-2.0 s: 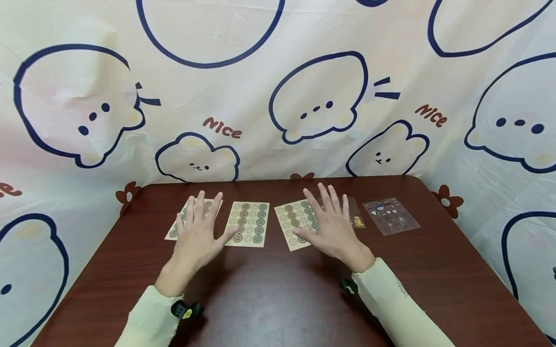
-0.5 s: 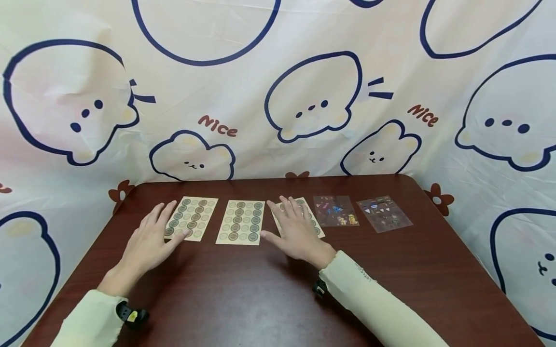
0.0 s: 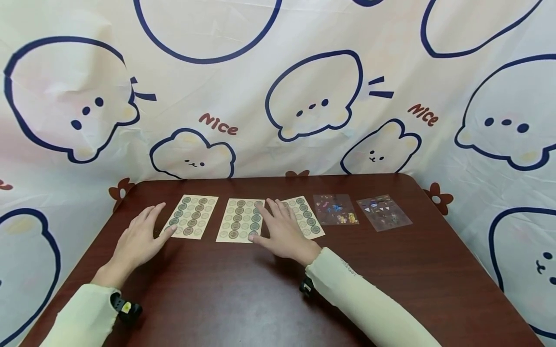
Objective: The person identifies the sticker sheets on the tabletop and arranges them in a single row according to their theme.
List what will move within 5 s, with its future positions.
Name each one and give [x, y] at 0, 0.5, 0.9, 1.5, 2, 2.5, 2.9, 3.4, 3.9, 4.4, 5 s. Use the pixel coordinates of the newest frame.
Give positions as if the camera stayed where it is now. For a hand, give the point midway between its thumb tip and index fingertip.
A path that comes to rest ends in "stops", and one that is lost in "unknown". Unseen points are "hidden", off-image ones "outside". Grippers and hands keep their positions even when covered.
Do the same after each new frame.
cream sheet of round stickers: [189, 217] [189, 217] [189, 217] [189, 217] [191, 215] [192, 217] [195, 223] [195, 227] stops
left hand: [165, 215] [156, 214] [151, 212] [159, 213] [164, 218] [171, 222] [173, 234] [172, 233] [172, 236] [172, 235] [173, 232]
right hand: [248, 219] [245, 219] [232, 220] [212, 224] [208, 228] [208, 227] [208, 230] [205, 235] stops

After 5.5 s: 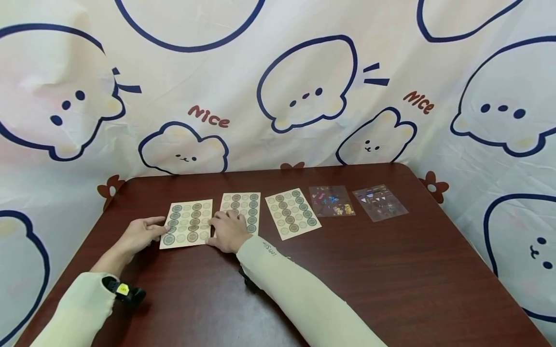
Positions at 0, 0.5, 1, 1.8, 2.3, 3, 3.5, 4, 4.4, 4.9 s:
cream sheet of round stickers: [188, 224] [185, 221] [188, 218] [191, 224] [187, 230] [180, 242] [174, 251] [167, 256] stops
left hand: [161, 222] [162, 217] [161, 212] [166, 219] [163, 228] [157, 239] [151, 247] [144, 252] stops
right hand: [201, 232] [198, 230] [199, 218] [203, 221] [198, 228] [192, 241] [185, 251] [179, 257] stops

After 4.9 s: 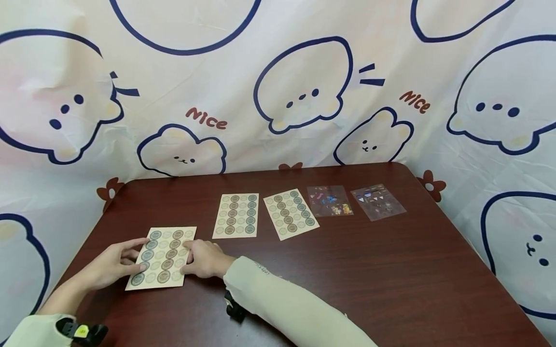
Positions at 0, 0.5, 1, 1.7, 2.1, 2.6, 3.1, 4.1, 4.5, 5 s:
left hand: [142, 252] [143, 252] [144, 254] [145, 255] [146, 254] [146, 255] [145, 252] [158, 235] [169, 233] [182, 234]
right hand: [175, 257] [176, 256] [176, 257] [177, 258] [176, 259] [176, 259] [175, 259] [185, 251] [197, 245] [216, 240]

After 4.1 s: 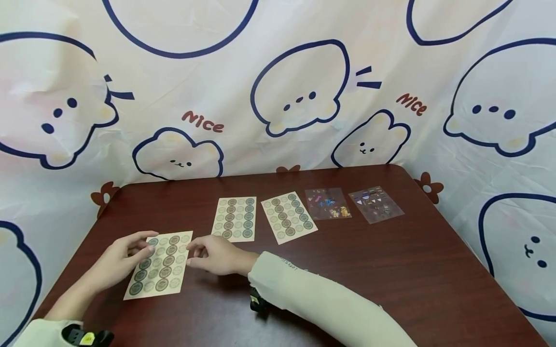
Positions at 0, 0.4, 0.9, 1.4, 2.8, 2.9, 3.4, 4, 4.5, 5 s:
left hand: [153, 241] [165, 238] [179, 239] [192, 233] [209, 219] [209, 218] [211, 218] [214, 219] [218, 227] [217, 227]
right hand: [182, 256] [193, 250] [213, 245] [228, 238] [243, 226] [242, 225] stops

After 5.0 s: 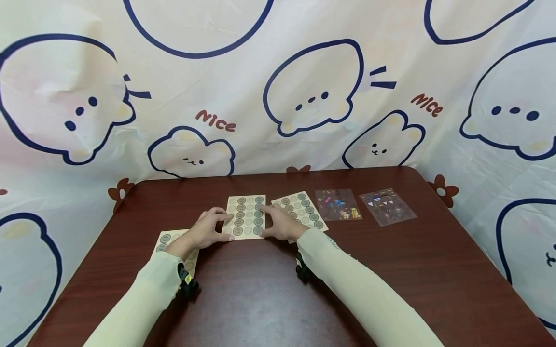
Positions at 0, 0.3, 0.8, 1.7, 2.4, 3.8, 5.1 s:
cream sheet of round stickers: [244, 217] [245, 216] [245, 216] [243, 217] [244, 218] [248, 228] [242, 248]
left hand: [228, 225] [228, 224] [228, 224] [225, 216] [227, 216] [229, 221] [225, 240]
right hand: [253, 220] [251, 218] [252, 214] [253, 216] [251, 216] [257, 223] [252, 244]

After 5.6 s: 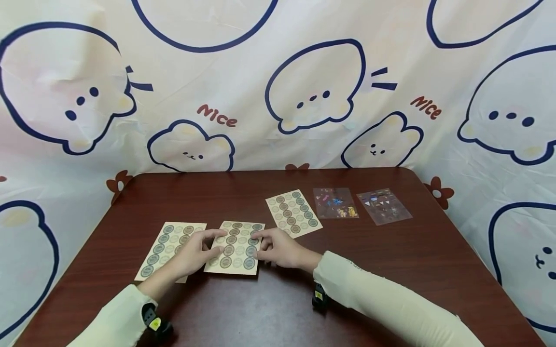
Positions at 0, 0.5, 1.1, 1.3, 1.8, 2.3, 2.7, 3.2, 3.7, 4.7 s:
left hand: [220, 240] [216, 245] [213, 247] [213, 249] stops
right hand: [246, 246] [241, 252] [239, 254] stops

